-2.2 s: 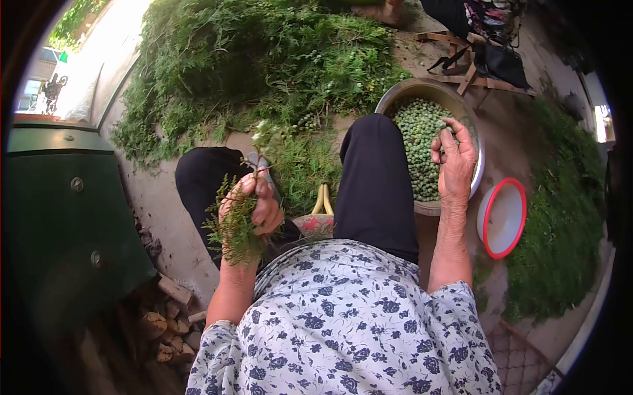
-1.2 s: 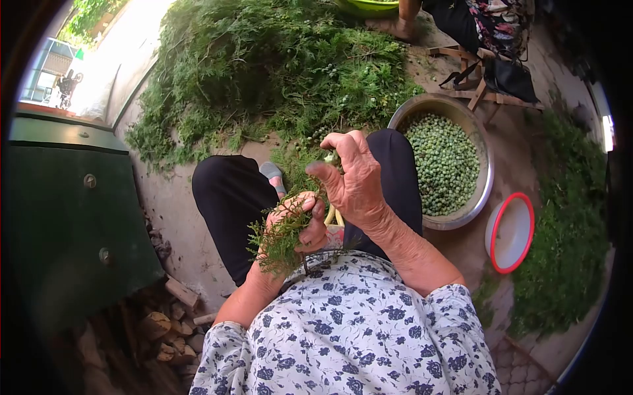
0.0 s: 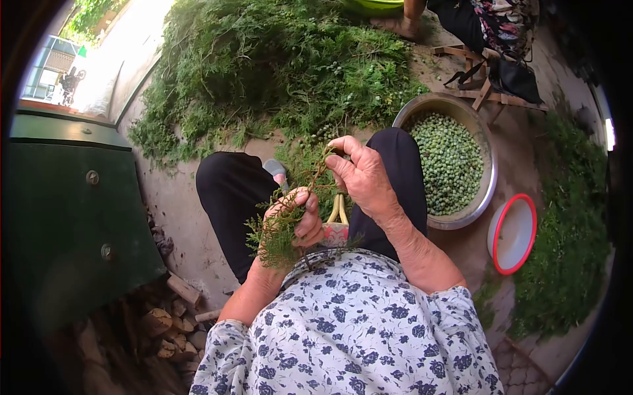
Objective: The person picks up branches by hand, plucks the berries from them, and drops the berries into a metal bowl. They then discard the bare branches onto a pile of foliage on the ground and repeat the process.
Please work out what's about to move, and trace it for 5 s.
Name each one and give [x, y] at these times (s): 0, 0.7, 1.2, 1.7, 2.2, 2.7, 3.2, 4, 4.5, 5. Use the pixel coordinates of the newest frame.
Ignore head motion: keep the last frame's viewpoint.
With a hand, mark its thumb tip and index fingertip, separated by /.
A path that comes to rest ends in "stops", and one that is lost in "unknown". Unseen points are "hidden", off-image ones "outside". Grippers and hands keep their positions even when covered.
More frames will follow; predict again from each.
green cypress sprig with berries: [282, 225] [253, 204] [191, 214] [212, 265] hidden hidden hidden hidden hidden hidden
left hand: [299, 192]/[309, 205] [242, 177]/[261, 161] [161, 193]/[167, 174] [209, 266]/[211, 270] [102, 151]/[93, 145] [180, 110]/[182, 103] [213, 58]/[216, 56] [190, 78]/[194, 74] [180, 100]/[186, 94] [174, 109]/[181, 101]
right hand: [327, 158]/[322, 153] [474, 156]/[476, 152] [468, 145]/[468, 138] [321, 122]/[317, 115] [310, 127]/[307, 119] [330, 122]/[328, 116] [314, 151]/[315, 153] [300, 119]/[303, 111] [274, 128]/[269, 126] [281, 143]/[277, 141]

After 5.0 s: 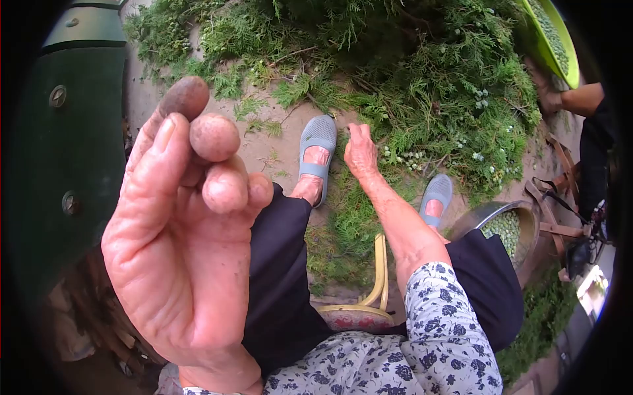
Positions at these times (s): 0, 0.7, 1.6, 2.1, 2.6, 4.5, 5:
green cypress sprig with berries: hidden hidden hidden hidden hidden [346, 209] [422, 289]
left hand: [158, 147]/[198, 85] [168, 149]/[218, 78] [200, 167]/[252, 83] [224, 157]/[291, 85] [230, 156]/[292, 94] outside/[223, 355] [421, 296]/[445, 272]
right hand: [353, 142]/[349, 135] [381, 175]/[385, 169] [381, 181]/[384, 174] [366, 181]/[374, 176] [361, 192]/[373, 190] [368, 203]/[368, 212] [479, 266]/[469, 273]

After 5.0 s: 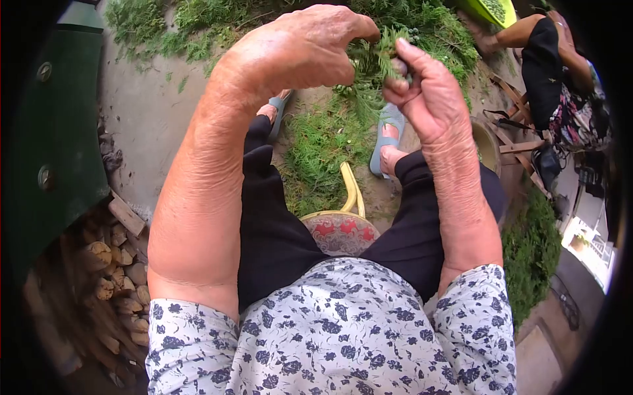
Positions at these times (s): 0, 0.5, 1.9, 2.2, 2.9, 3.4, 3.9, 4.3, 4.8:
green cypress sprig with berries: [370, 65] [372, 48] outside outside outside [412, 2] [413, 2] outside [372, 9]
left hand: [364, 44]/[371, 27] outside outside outside outside [443, 19]/[439, 21] [429, 16]/[424, 20] [438, 14]/[435, 18] outside
right hand: [404, 42]/[402, 54] [441, 25]/[432, 21] [404, 26]/[392, 44] [396, 26]/[388, 28] [430, 10]/[415, 9] [451, 7]/[439, 11] [471, 14]/[460, 10] [481, 22]/[465, 18] [498, 136]/[495, 127]

